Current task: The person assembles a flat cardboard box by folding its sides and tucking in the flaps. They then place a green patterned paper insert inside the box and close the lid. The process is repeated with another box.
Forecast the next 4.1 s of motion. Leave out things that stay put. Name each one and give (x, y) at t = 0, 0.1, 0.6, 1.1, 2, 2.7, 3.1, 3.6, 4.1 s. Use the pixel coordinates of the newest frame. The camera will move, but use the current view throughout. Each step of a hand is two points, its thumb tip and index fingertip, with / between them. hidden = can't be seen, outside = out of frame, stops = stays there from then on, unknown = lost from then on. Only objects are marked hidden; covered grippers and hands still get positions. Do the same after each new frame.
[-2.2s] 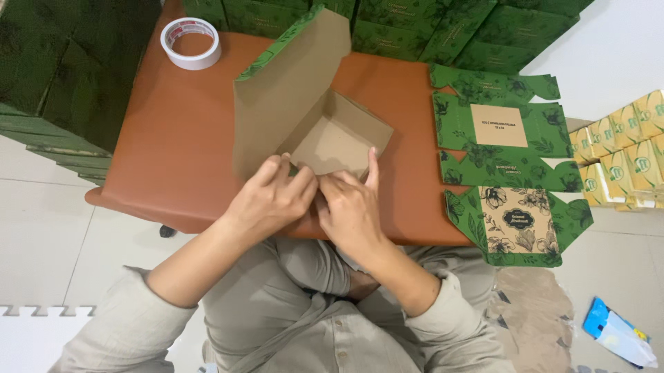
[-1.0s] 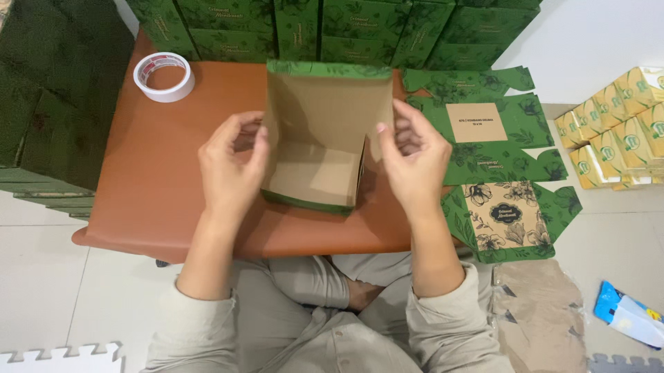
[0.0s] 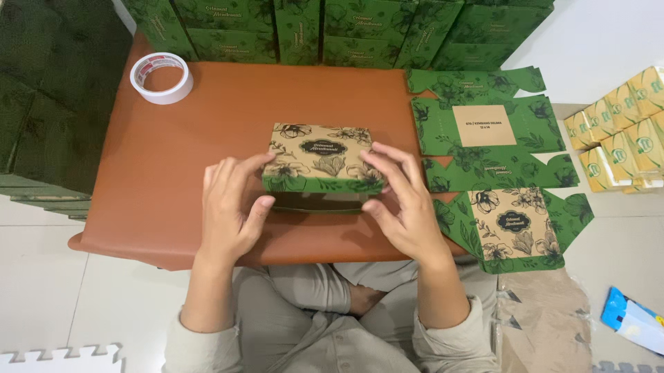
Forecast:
green and tan floral cardboard box: (322, 166) (322, 165) (320, 167) (317, 165) (320, 162) (319, 162) (319, 161) (306, 163) (376, 151)
left hand: (274, 201)/(274, 158) (281, 202)/(278, 166) (283, 213)/(277, 187) (279, 208)/(278, 193) (273, 201)/(276, 174) (273, 198)/(282, 173) (289, 204)/(261, 153) (250, 188)/(250, 154) (312, 181)/(299, 128)
right hand: (358, 206)/(362, 154) (362, 193)/(359, 158) (361, 199)/(354, 174) (362, 198)/(352, 178) (359, 201)/(358, 177) (352, 203)/(360, 165) (348, 206)/(376, 157) (343, 217)/(356, 165) (400, 203)/(391, 186)

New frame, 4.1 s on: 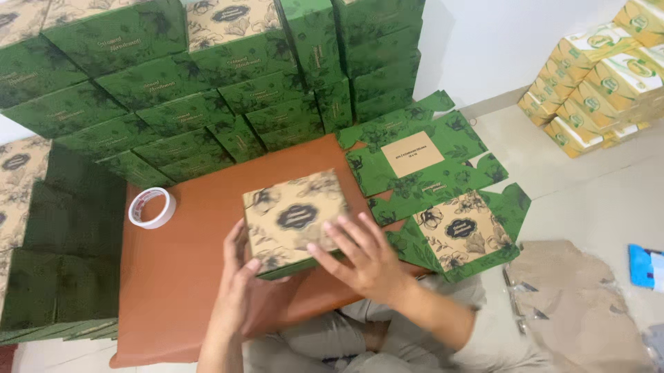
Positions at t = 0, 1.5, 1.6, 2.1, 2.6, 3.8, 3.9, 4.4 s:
flat green and tan box blank: (431, 184) (431, 184) (431, 184) (431, 184) (431, 184) (431, 188) (430, 190) (318, 262)
left hand: (253, 262)/(242, 222) (269, 283)/(257, 255) (272, 283)/(259, 256) (278, 285)/(268, 261) (281, 285)/(271, 264) (281, 287)/(271, 265) (281, 287)/(270, 264) (253, 306)/(173, 324)
right hand: (330, 254)/(310, 247) (286, 86)/(294, 25) (312, 141)/(314, 83) (376, 245)/(383, 208) (376, 245)/(386, 216) (407, 249)/(403, 225) (422, 251)/(410, 224) (373, 318)/(351, 302)

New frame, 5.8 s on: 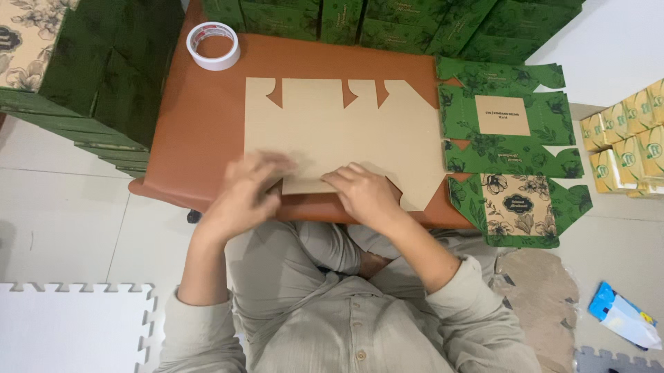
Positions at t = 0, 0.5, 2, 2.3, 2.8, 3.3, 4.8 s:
left hand: (276, 196)/(286, 163) (290, 175)/(283, 165) (295, 160)/(293, 154) (289, 172)/(295, 165) (340, 202)/(342, 183) (340, 188)/(344, 180) (320, 176)/(332, 176)
right hand: (340, 184)/(322, 178) (332, 164)/(338, 133) (368, 226)/(374, 178) (378, 199)/(364, 179) (368, 169)/(373, 170) (367, 186)/(366, 175) (391, 200)/(385, 189)

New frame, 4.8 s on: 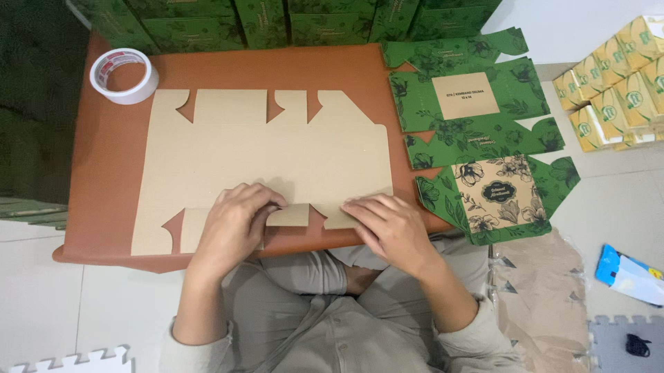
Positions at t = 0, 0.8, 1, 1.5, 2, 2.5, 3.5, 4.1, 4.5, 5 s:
flat green and tan box blank: (265, 164) (263, 162) (263, 164) (262, 164) (333, 142) (346, 152) (343, 147) stops
left hand: (267, 209)/(282, 207) (310, 226)/(320, 207) (311, 224)/(317, 210) (312, 224)/(321, 201) (269, 278)/(240, 221) (255, 238)/(262, 213) (254, 204)/(237, 199) (231, 182)/(237, 167) (234, 182)/(242, 183) (248, 188)/(237, 188)
right hand: (353, 222)/(344, 210) (343, 208)/(340, 188) (320, 226)/(316, 198) (368, 211)/(374, 185) (463, 168)/(438, 160) (351, 216)/(344, 195) (286, 210)/(279, 205) (258, 225)/(246, 215) (274, 203)/(261, 188) (278, 216)/(265, 201)

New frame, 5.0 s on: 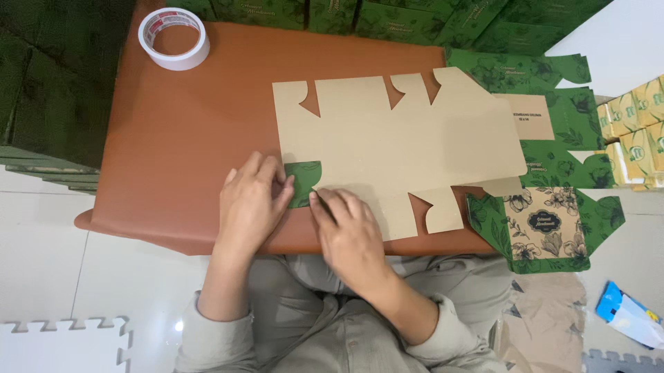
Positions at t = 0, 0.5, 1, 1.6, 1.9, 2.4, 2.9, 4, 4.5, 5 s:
flat green and tan box blank: (396, 151) (397, 155) (304, 196) (329, 197) (335, 203) (307, 195) (297, 176) (292, 176) (294, 179) (300, 179)
left hand: (291, 183)/(279, 182) (260, 178)/(272, 150) (189, 280)/(171, 230) (318, 275)/(334, 257) (204, 244)/(246, 207) (313, 279)/(336, 237) (375, 246)/(372, 224) (375, 208)/(377, 211) (309, 284)/(328, 231) (294, 258)/(319, 231)
right hand: (321, 218)/(310, 200) (307, 209)/(308, 164) (381, 289)/(366, 313) (482, 217)/(490, 186) (354, 304)/(338, 291) (403, 256)/(402, 260) (419, 239)/(408, 227) (395, 238)/(395, 222) (381, 257)/(377, 223) (385, 254)/(397, 231)

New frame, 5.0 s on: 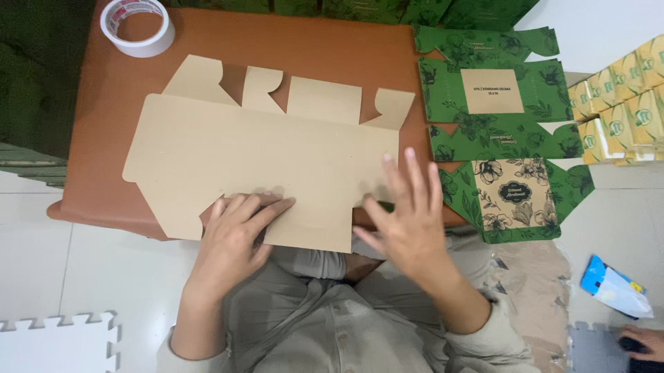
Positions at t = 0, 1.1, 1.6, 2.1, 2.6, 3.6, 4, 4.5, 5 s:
flat green and tan box blank: (270, 157) (260, 147) (261, 146) (258, 148) (258, 149) (259, 149) (259, 152) (261, 148) (262, 147)
left hand: (268, 235)/(291, 208) (284, 183)/(271, 180) (272, 170)/(279, 163) (262, 242)/(260, 184) (236, 203)/(236, 200) (223, 176)/(223, 173) (194, 254)/(194, 206) (171, 215)/(168, 210) (155, 202)/(147, 204)
right hand: (358, 229)/(367, 204) (339, 172)/(356, 154) (316, 188)/(323, 186) (271, 189)/(278, 151) (278, 211)/(281, 197) (246, 202)/(239, 203) (229, 204)/(206, 158) (221, 206)/(219, 202) (220, 192)/(224, 185)

